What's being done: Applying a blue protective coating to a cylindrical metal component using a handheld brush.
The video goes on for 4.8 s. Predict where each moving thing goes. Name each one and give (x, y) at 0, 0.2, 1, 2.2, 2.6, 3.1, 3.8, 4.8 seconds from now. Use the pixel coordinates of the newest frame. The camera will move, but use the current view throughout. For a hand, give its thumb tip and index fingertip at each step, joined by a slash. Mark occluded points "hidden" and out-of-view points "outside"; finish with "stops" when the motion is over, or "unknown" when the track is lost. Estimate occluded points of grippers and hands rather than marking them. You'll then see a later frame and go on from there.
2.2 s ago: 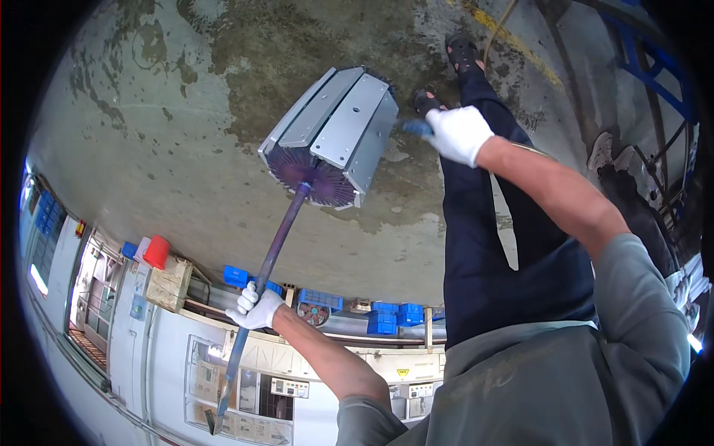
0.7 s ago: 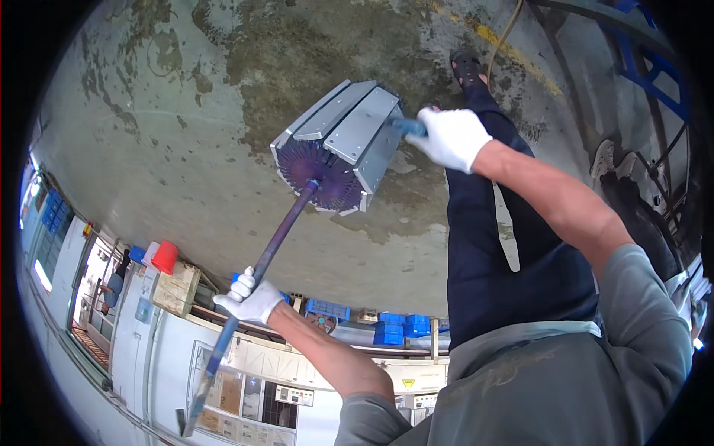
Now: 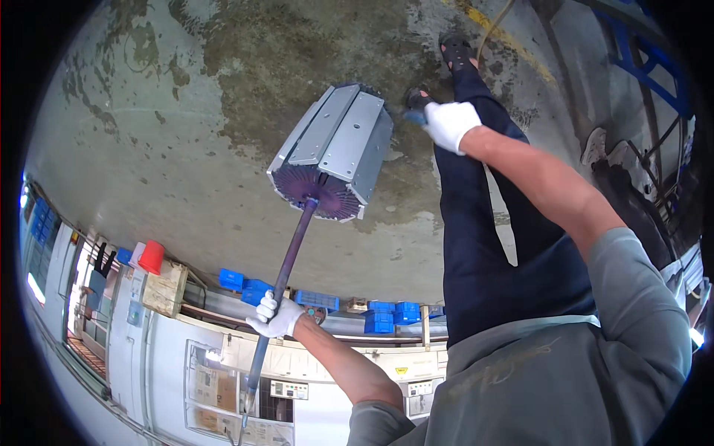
purple-hub rack of metal plates with long rod: (328, 161) (327, 164) (330, 157) (327, 156) (322, 171) (334, 179) (331, 183) (328, 184)
blue air blow gun with hose: (414, 116) (402, 127) (399, 128) (415, 104) (402, 175) (399, 153) (406, 132) (380, 198)
left hand: (245, 317)/(266, 324) (249, 320)/(270, 328) (241, 313)/(264, 322) (202, 297)/(237, 305) (273, 330)/(294, 332) (314, 331)/(323, 331) (302, 328)/(313, 330) (302, 324)/(308, 323)
right hand: (428, 126)/(436, 121) (414, 134)/(421, 122) (407, 136)/(420, 129) (414, 115)/(430, 106) (414, 172)/(416, 163) (416, 151)/(418, 145) (418, 147)/(419, 142) (392, 195)/(396, 188)

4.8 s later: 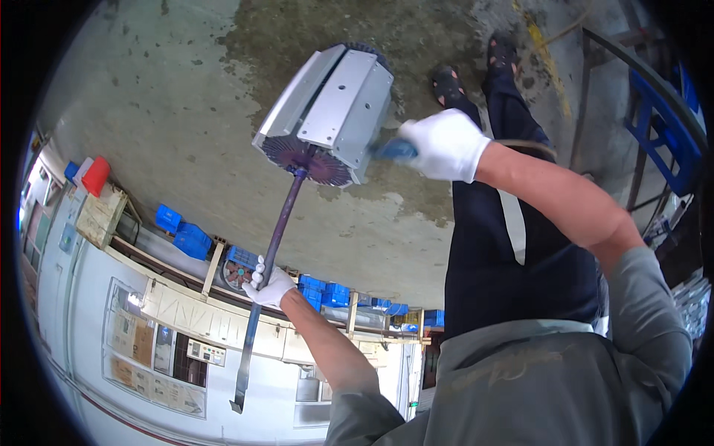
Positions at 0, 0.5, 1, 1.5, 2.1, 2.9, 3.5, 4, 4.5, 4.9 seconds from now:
purple-hub rack of metal plates with long rod: (320, 126) (321, 126) (323, 129) (342, 128) (342, 129) (337, 126) (339, 133) (343, 126) (343, 121) (342, 138)
blue air blow gun with hose: (395, 149) (386, 89) (378, 139) (417, 107) (410, 79) (374, 88) (339, 111) (380, 51) (453, 83) (454, 132)
left hand: (243, 282)/(251, 283) (249, 287)/(261, 292) (268, 297)/(283, 297) (260, 283)/(284, 292) (260, 287)/(283, 298) (264, 286)/(289, 296) (263, 288)/(285, 300) (257, 284)/(280, 297) (216, 351)/(238, 348) (198, 423)/(211, 403)
right hand: (410, 151)/(417, 144) (406, 91)/(415, 85) (386, 145)/(396, 130) (424, 119)/(442, 110) (420, 92)/(432, 86) (386, 102)/(399, 90) (359, 114)/(373, 103) (403, 54)/(404, 54) (458, 95)/(472, 89) (457, 146)/(467, 136)

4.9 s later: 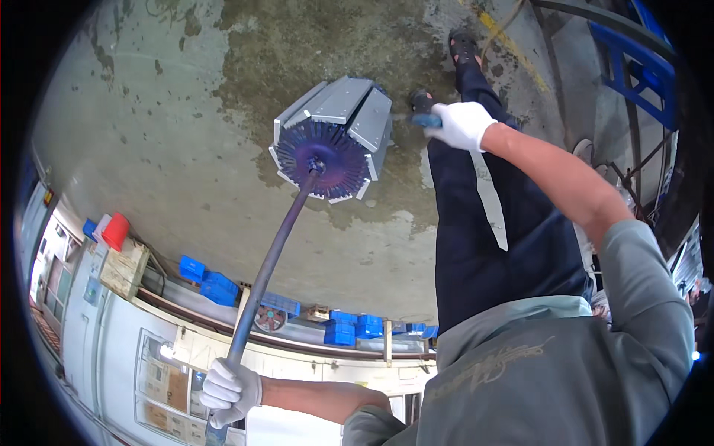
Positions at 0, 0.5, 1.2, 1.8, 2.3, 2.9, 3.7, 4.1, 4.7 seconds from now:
purple-hub rack of metal plates with long rod: (328, 143) (332, 145) (352, 124) (359, 122) (372, 151) (349, 228) (355, 258) (398, 147) (358, 126)
blue air blow gun with hose: (426, 120) (446, 136) (452, 139) (448, 153) (407, 199) (311, 183) (323, 96) (410, 62) (451, 129)
left hand: (209, 421)/(227, 404) (143, 373)/(171, 385) (86, 342)/(116, 357) (67, 348)/(106, 364) (70, 348)/(116, 364) (71, 354)/(120, 368) (98, 376)/(147, 385) (110, 309)/(125, 329) (92, 280)/(123, 299)
right hand: (431, 131)/(439, 121) (452, 143)/(464, 140) (461, 146)/(467, 145) (468, 158)/(470, 156) (429, 191)/(433, 187) (339, 184)/(340, 182) (342, 113)/(350, 105) (428, 81)/(432, 78) (453, 142)/(464, 141)

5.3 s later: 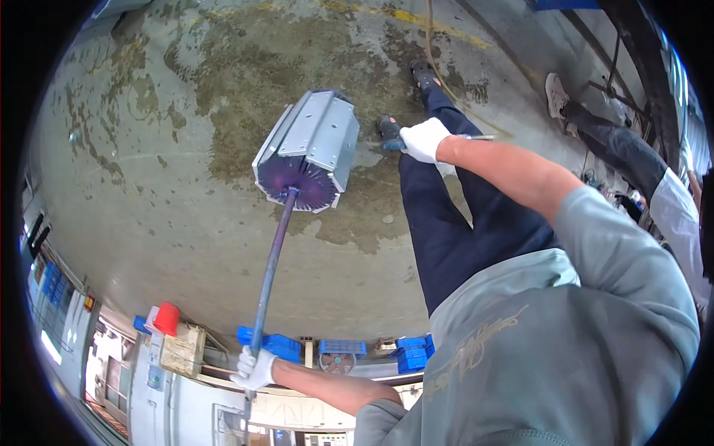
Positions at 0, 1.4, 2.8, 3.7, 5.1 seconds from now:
purple-hub rack of metal plates with long rod: (303, 157) (287, 88) (274, 81) (284, 74) (280, 48)
blue air blow gun with hose: (393, 145) (370, 110) (373, 118) (402, 100) (534, 57)
right hand: (407, 143)/(413, 138) (384, 115)/(390, 113) (390, 120)/(392, 118) (413, 107)/(421, 104) (536, 66)/(530, 69)

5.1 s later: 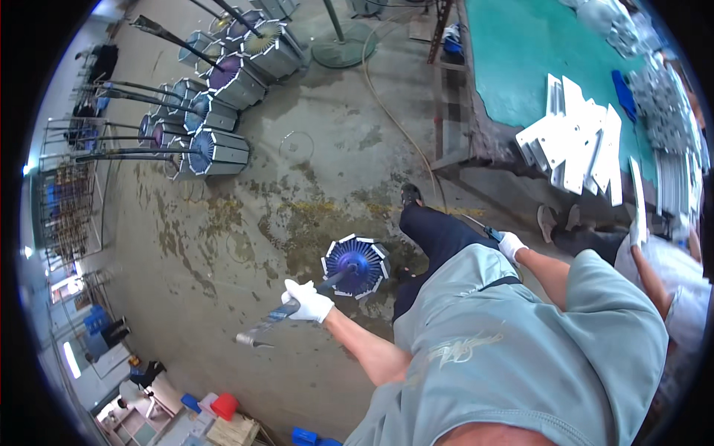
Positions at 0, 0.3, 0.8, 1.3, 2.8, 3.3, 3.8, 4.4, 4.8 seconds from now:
purple-hub rack of metal plates with long rod: (354, 266) (353, 236) (361, 143) (377, 130) (365, 127) (365, 127) (365, 127) (365, 127) hidden
gray-blue-hub rack of metal plates with long rod: (214, 152) (214, 152) (214, 152) (214, 152) (214, 171) (260, 222) (290, 267) (297, 272) (296, 275)
blue air blow gun with hose: (493, 234) (496, 229) (496, 235) hidden hidden (420, 223) (363, 253) (337, 282) (333, 268)
left hand: (283, 282)/(294, 291) (273, 241)/(284, 252) (311, 125)/(319, 138) (355, 76)/(354, 89) (142, 205)/(146, 211) (169, 273)/(175, 279) (171, 339)/(183, 346) (163, 358)/(174, 366) (179, 342)/(187, 344)
right hand: (493, 242)/(492, 243) (493, 239)/(493, 239) (492, 236)/(487, 239) (491, 230)/(491, 234) (420, 231)/(432, 235) (414, 231)/(423, 229) (361, 262)/(372, 257) (337, 285)/(345, 279) (338, 269)/(343, 269)

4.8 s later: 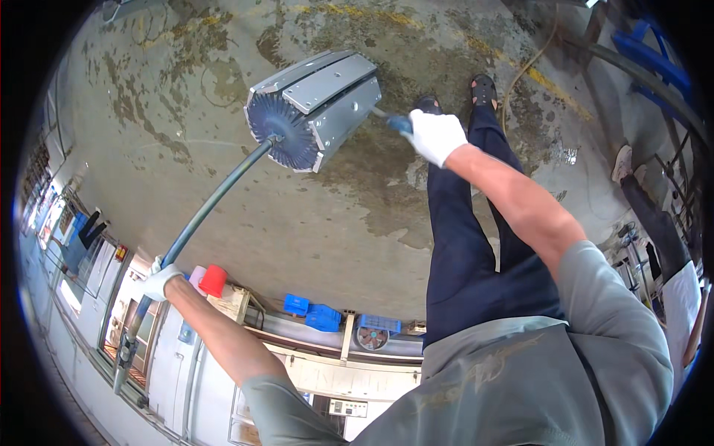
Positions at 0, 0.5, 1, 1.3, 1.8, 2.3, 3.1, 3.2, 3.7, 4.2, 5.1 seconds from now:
blue air blow gun with hose: (399, 124) (377, 146) (388, 152) (393, 135) (401, 126) (402, 130) (402, 108) (400, 114) (400, 99) (407, 112) (400, 126)
left hand: (132, 279)/(142, 277) (128, 267)/(138, 275) (130, 279)/(137, 277) (133, 280)/(142, 281) (134, 279)/(144, 281) (128, 281)/(136, 281) (127, 282)/(136, 285) (125, 282)/(134, 285) (130, 281)/(139, 286) (129, 276)/(138, 281) (139, 293)/(158, 306)
right hand: (409, 129)/(419, 129) (385, 147)/(399, 141) (399, 148)/(407, 143) (401, 139)/(412, 135) (406, 135)/(415, 133) (413, 137)/(420, 135) (408, 115)/(420, 114) (408, 123)/(419, 121) (407, 108)/(417, 106) (412, 118)/(425, 113) (405, 135)/(420, 130)

